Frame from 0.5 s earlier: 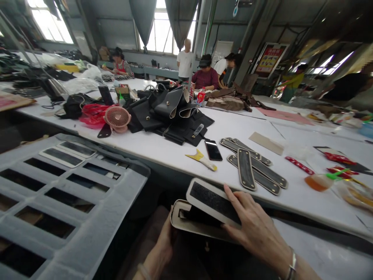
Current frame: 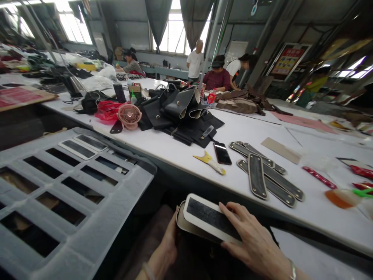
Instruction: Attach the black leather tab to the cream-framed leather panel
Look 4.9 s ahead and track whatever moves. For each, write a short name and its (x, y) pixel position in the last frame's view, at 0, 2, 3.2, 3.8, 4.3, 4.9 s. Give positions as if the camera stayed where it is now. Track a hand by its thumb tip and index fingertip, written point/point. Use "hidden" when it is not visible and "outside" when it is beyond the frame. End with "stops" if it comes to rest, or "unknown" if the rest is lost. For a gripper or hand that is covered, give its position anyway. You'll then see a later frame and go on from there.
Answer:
cream-framed panel with black strip: (214, 220) (217, 220) (213, 221) (203, 223) stops
black leather handbag body: (201, 246) (201, 244) (199, 241) (189, 238) stops
left hand: (179, 209)/(187, 212) (181, 208)/(190, 211) (181, 202)/(195, 209) (181, 202)/(197, 208) (181, 202)/(194, 207) (182, 203)/(190, 208)
right hand: (229, 240)/(219, 206) (216, 223)/(204, 205) (192, 215)/(190, 195) (189, 226)/(184, 205) (194, 224)/(186, 204) (192, 225)/(184, 202)

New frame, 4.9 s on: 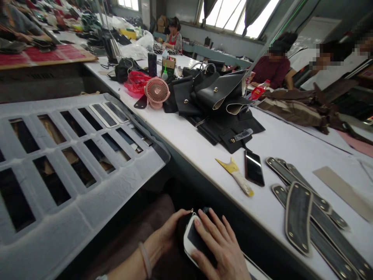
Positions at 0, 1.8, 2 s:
cream-framed panel with black strip: (217, 257) (234, 269) (236, 272)
black leather handbag body: (190, 263) (199, 275) (198, 276)
left hand: (190, 210)/(198, 221) (183, 213)/(191, 208) (183, 210)/(192, 207)

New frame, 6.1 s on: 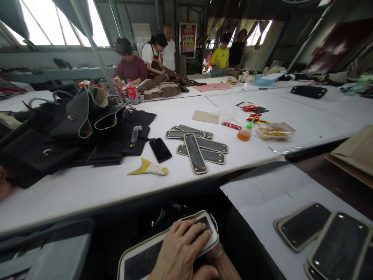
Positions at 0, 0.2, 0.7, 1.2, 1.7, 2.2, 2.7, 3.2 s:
left hand: (218, 277)/(213, 234) (219, 279)/(214, 236) (224, 278)/(214, 238) (222, 274)/(216, 241) (220, 263)/(216, 230) (209, 244)/(212, 227) (200, 236)/(208, 229) (188, 244)/(203, 237)

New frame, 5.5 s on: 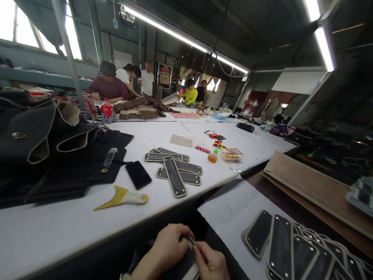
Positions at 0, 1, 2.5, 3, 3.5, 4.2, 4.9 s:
cream-framed panel with black strip: (175, 271) outside outside outside outside outside outside
black leather handbag body: (180, 273) outside outside outside outside outside outside
left hand: (183, 241)/(195, 241) (182, 242)/(194, 244) (154, 239)/(160, 223) unknown
right hand: (194, 245)/(190, 251) (194, 239)/(185, 243) (187, 241)/(181, 237) outside outside outside outside

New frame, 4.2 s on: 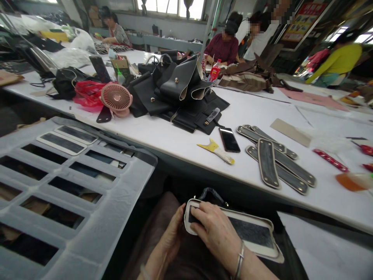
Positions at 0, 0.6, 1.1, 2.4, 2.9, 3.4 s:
cream-framed panel with black strip: (231, 227) (232, 228) (232, 228) (234, 228) (241, 232) (232, 227)
black leather handbag body: (217, 252) (219, 254) hidden (227, 240) (230, 252) (232, 252)
right hand: (196, 223)/(190, 221) (195, 224)/(189, 220) (195, 225)/(187, 215) (197, 226)/(191, 209) (225, 235)/(216, 213) (278, 216)/(271, 216)

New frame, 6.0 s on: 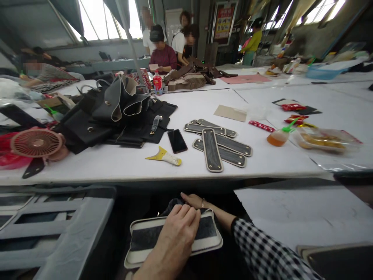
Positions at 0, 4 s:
cream-framed panel with black strip: (173, 236) (151, 243)
black leather handbag body: (178, 257) (169, 251)
left hand: (195, 226)/(201, 215) (175, 203)/(174, 207)
right hand: (179, 203)/(181, 204) (129, 225)/(131, 229)

